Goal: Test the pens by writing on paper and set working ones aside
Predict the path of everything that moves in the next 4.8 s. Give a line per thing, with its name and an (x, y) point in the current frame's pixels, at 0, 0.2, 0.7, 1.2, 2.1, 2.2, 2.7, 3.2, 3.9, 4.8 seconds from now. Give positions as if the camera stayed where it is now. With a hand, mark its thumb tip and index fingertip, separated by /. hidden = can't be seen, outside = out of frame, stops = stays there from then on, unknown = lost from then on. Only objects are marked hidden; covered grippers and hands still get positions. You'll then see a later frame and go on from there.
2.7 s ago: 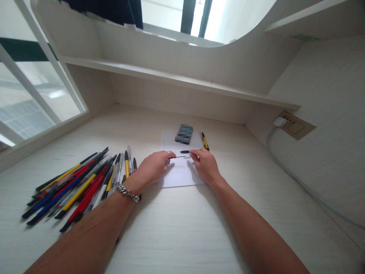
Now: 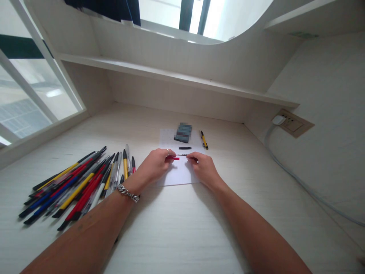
red click pen: (172, 158) (173, 158) (179, 160) (182, 163) (181, 164) (182, 163) (182, 160) (179, 155) (179, 157) (177, 153)
left hand: (170, 159)/(176, 158) (171, 159)/(177, 158) (174, 161)/(180, 158) (175, 164)/(177, 163) (171, 159)/(174, 158) (174, 159)/(176, 158) (179, 161)/(182, 161) (176, 158)/(178, 159) (174, 160)/(178, 159) (176, 156)/(178, 156)
right hand: (191, 160)/(185, 158) (191, 159)/(185, 158) (186, 161)/(182, 159) (193, 163)/(189, 163) (193, 163)/(189, 162) (193, 162)/(189, 161) (190, 156)/(186, 154) (189, 159)/(187, 159) (191, 155)/(188, 155) (195, 155)/(191, 154)

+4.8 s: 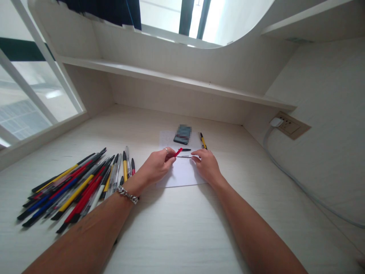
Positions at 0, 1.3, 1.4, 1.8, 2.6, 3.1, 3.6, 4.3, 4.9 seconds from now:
small pen spring: (185, 156) (185, 156) (185, 156) (185, 156) (185, 156) (187, 156) (194, 155) (189, 159) hidden
left hand: (175, 158)/(177, 157) (166, 158)/(172, 155) (166, 158)/(172, 155) (169, 159)/(175, 158) (172, 159)/(174, 158) (169, 158)/(171, 158) (169, 160)/(172, 160) (171, 161)/(173, 161) (168, 159)/(170, 159)

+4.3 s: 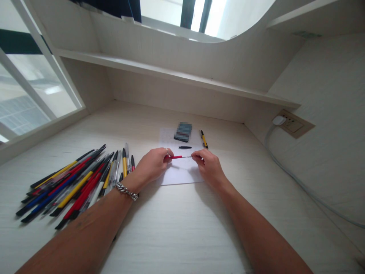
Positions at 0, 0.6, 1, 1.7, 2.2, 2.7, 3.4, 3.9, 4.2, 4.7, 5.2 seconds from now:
black pen grip section: (185, 148) (185, 148) (185, 147) (197, 153) (196, 154) (194, 156) (190, 157) stops
thin ink refill: (186, 157) (183, 151) (180, 150) (183, 153) (184, 155) (184, 156) hidden hidden hidden hidden hidden
right hand: (196, 157)/(191, 158) (194, 151)/(190, 148) (189, 148)/(186, 147) (201, 154)/(196, 153) (201, 155)/(195, 154) (198, 156)/(193, 156) (193, 158)/(187, 158) (192, 156)/(188, 158) (189, 161)/(189, 157) (190, 161)/(189, 158) (190, 160)/(189, 161)

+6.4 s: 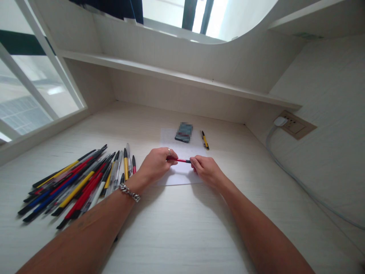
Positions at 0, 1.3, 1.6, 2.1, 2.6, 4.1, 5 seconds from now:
red click pen: (182, 161) (225, 149) (225, 150) (226, 150) (227, 149) (186, 158) (190, 158)
black pen grip section: (190, 161) (211, 164) (211, 164) (212, 164) (212, 164) (172, 163) (174, 160)
left hand: (176, 160)/(178, 160) (177, 162)/(174, 156) (175, 162)/(175, 157) (168, 160)/(174, 157) (168, 160)/(174, 156) (161, 174)/(167, 160) (161, 173)/(167, 160)
right hand: (191, 158)/(192, 169) (241, 135)/(225, 153) (239, 135)/(226, 153) (237, 135)/(227, 152) (240, 135)/(228, 153) (171, 163)/(171, 164) (174, 158)/(175, 159)

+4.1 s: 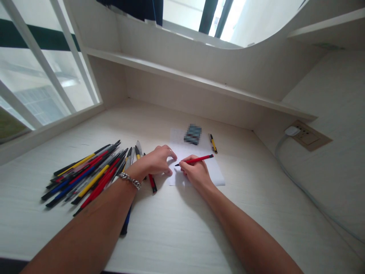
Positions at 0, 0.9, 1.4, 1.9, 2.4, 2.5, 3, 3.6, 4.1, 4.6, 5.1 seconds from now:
red click pen: (197, 160) (201, 161) (208, 157) (201, 155) (199, 153) (199, 153) (197, 153) (221, 145) (216, 144) (216, 143) (219, 145)
black pen grip section: (182, 164) (185, 161) (194, 156) (189, 154) (187, 152) (187, 152) (187, 150) (219, 138) (214, 137) (214, 137) (217, 139)
left hand: (171, 173)/(177, 160) (171, 172)/(177, 160) (189, 158)/(189, 158) (187, 156)/(186, 155) (186, 154)/(184, 152) (185, 154)/(184, 152) (184, 150)/(182, 147) (182, 158)/(182, 155) (182, 159)/(182, 156) (182, 158)/(182, 156) (173, 149)/(172, 149)
right hand: (181, 164)/(181, 164) (185, 159)/(185, 159) (200, 151)/(197, 155) (220, 145)/(210, 152) (213, 145)/(208, 152) (211, 147)/(208, 153) (209, 156)/(205, 154) (224, 150)/(223, 152) (218, 148)/(217, 153) (220, 147)/(218, 152) (201, 167)/(198, 170)

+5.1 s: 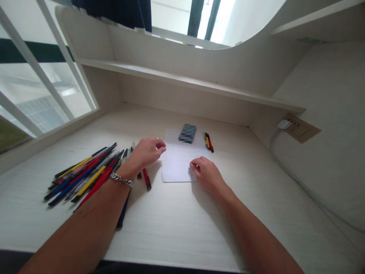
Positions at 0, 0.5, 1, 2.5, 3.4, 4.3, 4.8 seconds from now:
red click pen: (145, 176) (144, 175) (146, 175) (186, 160) stops
left hand: (165, 148)/(165, 149) (145, 164)/(141, 167) (148, 170)/(139, 173) (177, 156)/(177, 154) (184, 160)/(184, 161) (185, 162)/(185, 162) (184, 161)/(182, 165)
right hand: (194, 164)/(191, 167) (193, 166)/(190, 168) (192, 167)/(189, 169) (204, 159)/(200, 159) (196, 161)/(193, 160) (196, 156)/(197, 168) (193, 162)/(191, 161)

